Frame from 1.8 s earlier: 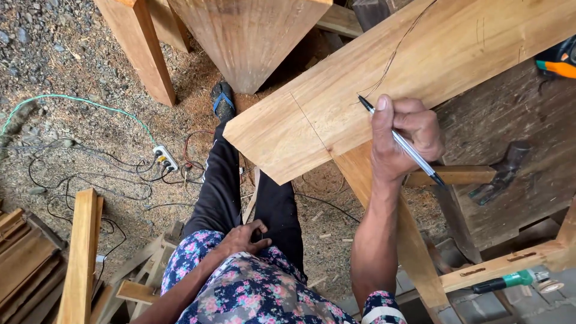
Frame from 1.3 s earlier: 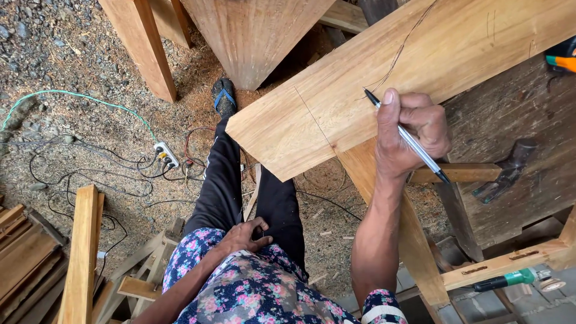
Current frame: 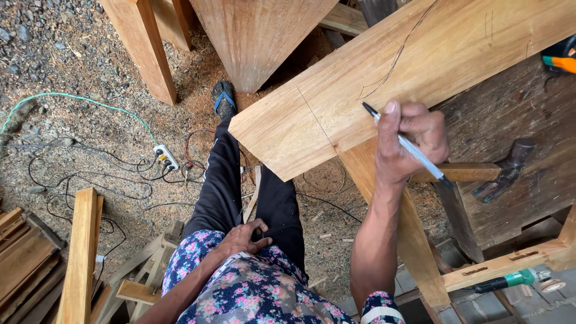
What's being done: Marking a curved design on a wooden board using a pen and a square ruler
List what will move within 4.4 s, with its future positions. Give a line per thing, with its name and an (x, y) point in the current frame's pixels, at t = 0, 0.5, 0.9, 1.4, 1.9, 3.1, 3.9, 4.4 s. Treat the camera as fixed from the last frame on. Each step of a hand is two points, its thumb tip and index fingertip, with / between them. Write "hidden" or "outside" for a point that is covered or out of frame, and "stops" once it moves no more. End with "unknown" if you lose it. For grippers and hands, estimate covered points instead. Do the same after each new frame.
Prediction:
black and silver ballpoint pen: (408, 145) (399, 150) (398, 149) (395, 152) (387, 157) (391, 163) (367, 168) (357, 169)
left hand: (271, 240)/(266, 230) (271, 241)/(265, 230) (270, 242)/(264, 231) (269, 241)/(264, 231) (270, 241)/(264, 231) (270, 242)/(263, 231) (243, 237)/(240, 228) (232, 234)/(230, 225)
right hand: (395, 103)/(395, 127) (392, 104)/(391, 130) (392, 107)/(390, 132) (387, 109)/(386, 134) (385, 114)/(378, 136) (376, 125)/(383, 140) (375, 128)/(367, 157) (368, 131)/(359, 159)

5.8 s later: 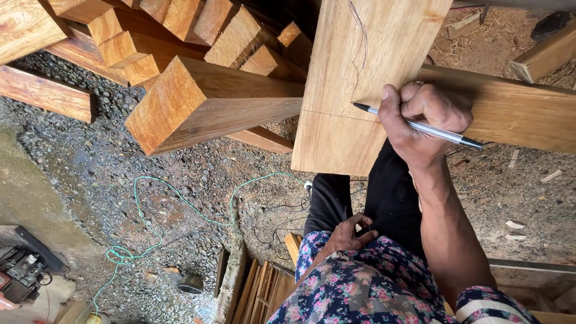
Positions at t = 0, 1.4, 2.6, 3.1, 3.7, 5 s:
black and silver ballpoint pen: (418, 125) (419, 104) (428, 83) (439, 78) (426, 90) (431, 41)
left hand: (375, 233)/(371, 224) (468, 210)/(454, 201) (498, 191)/(481, 184) (501, 190)/(484, 182) (500, 188)/(483, 182) (493, 190)/(478, 183)
right hand: (388, 85)/(411, 119) (372, 81)/(393, 98) (371, 86)/(412, 91) (379, 84)/(422, 87) (372, 90)/(404, 97) (374, 40)/(401, 47)

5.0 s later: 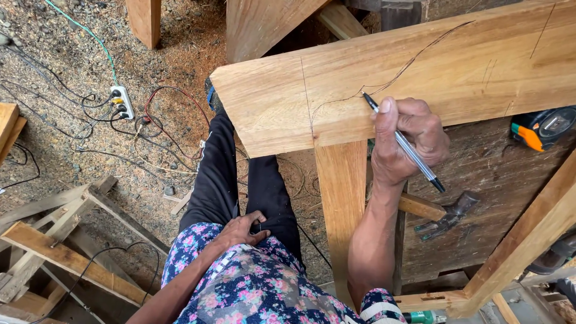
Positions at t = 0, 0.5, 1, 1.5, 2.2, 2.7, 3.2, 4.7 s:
black and silver ballpoint pen: (404, 142) (401, 148) (404, 147) (403, 150) (380, 165) (378, 162) (372, 167) (344, 174)
left hand: (269, 232)/(265, 221) (264, 235)/(260, 223) (237, 234)/(235, 223) (228, 232)/(226, 221) (201, 223)/(200, 213) (190, 217)/(190, 207) (188, 219)/(188, 208) (172, 211)/(174, 202)
right hand: (389, 100)/(389, 123) (400, 102)/(403, 125) (413, 98)/(401, 129) (411, 103)/(398, 133) (391, 118)/(383, 142) (395, 122)/(379, 143) (387, 125)/(373, 148) (366, 138)/(352, 158)

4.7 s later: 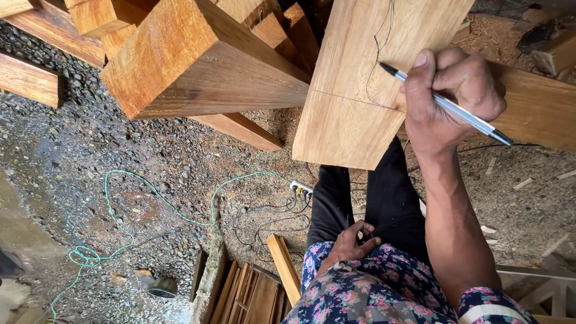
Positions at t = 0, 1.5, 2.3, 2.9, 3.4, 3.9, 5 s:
black and silver ballpoint pen: (446, 103) (446, 110) (449, 104) (460, 86) (505, 34) outside outside
left hand: (377, 240)/(373, 232) (381, 239)/(375, 230) (390, 237)/(384, 228) (423, 229)/(414, 219) (458, 209)/(445, 201) (469, 197)/(455, 192) (478, 188)/(461, 183)
right hand: (427, 53)/(436, 83) (419, 63)/(433, 93) (413, 64)/(435, 91) (403, 65)/(438, 80) (461, 15)/(470, 22) outside outside

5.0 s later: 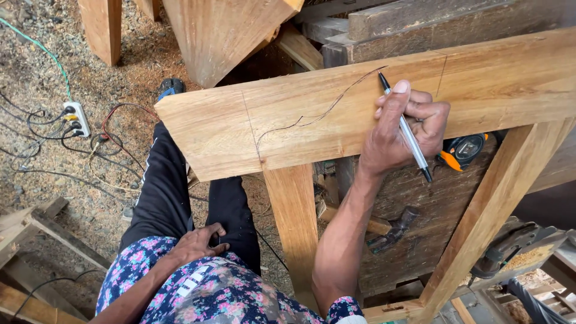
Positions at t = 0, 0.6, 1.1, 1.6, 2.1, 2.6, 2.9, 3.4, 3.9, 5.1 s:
black and silver ballpoint pen: (405, 127) (400, 131) (395, 136) (412, 130) (405, 140) (397, 142) (387, 145) (390, 147) (391, 150) (385, 153)
left hand: (228, 247)/(222, 236) (227, 246)/(223, 234) (226, 246)/(222, 234) (228, 247)/(223, 236) (219, 246)/(214, 236) (199, 240)/(195, 231) (187, 241)/(185, 231) (189, 244)/(186, 233) stops
right hand: (408, 85)/(406, 113) (392, 89)/(387, 117) (384, 93)/(383, 119) (414, 87)/(410, 109) (425, 92)/(405, 122) (420, 99)/(402, 122) (401, 99)/(387, 130) (403, 103)/(387, 131) (403, 104)/(387, 128) (390, 103)/(379, 136)

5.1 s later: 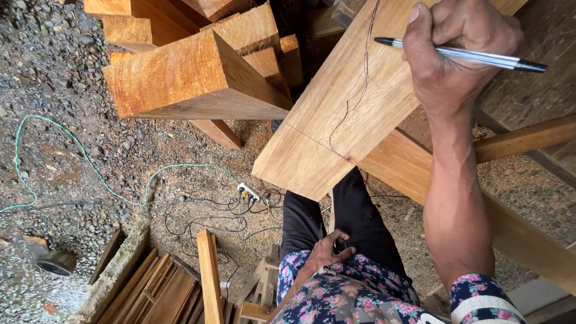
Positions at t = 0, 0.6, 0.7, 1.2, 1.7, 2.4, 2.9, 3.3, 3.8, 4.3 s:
black and silver ballpoint pen: (460, 54) (461, 58) (459, 62) (460, 61) (456, 73) (450, 86) (446, 95) (444, 108) (482, 54) (476, 2)
left hand: (354, 248)/(348, 239) (355, 248)/(349, 239) (355, 248)/(349, 239) (353, 249)/(348, 240) (346, 251)/(341, 241) (327, 252)/(323, 242) (321, 251)/(317, 241) (321, 251)/(317, 240) (351, 236)/(345, 225) (398, 226)/(388, 218)
right hand: (417, 1)/(437, 43) (417, 11)/(441, 48) (418, 11)/(439, 47) (419, 14)/(441, 49) (415, 25)/(434, 61) (411, 36)/(434, 74) (415, 47)/(430, 81) (417, 61)/(428, 92) (440, 32)/(462, 25) outside

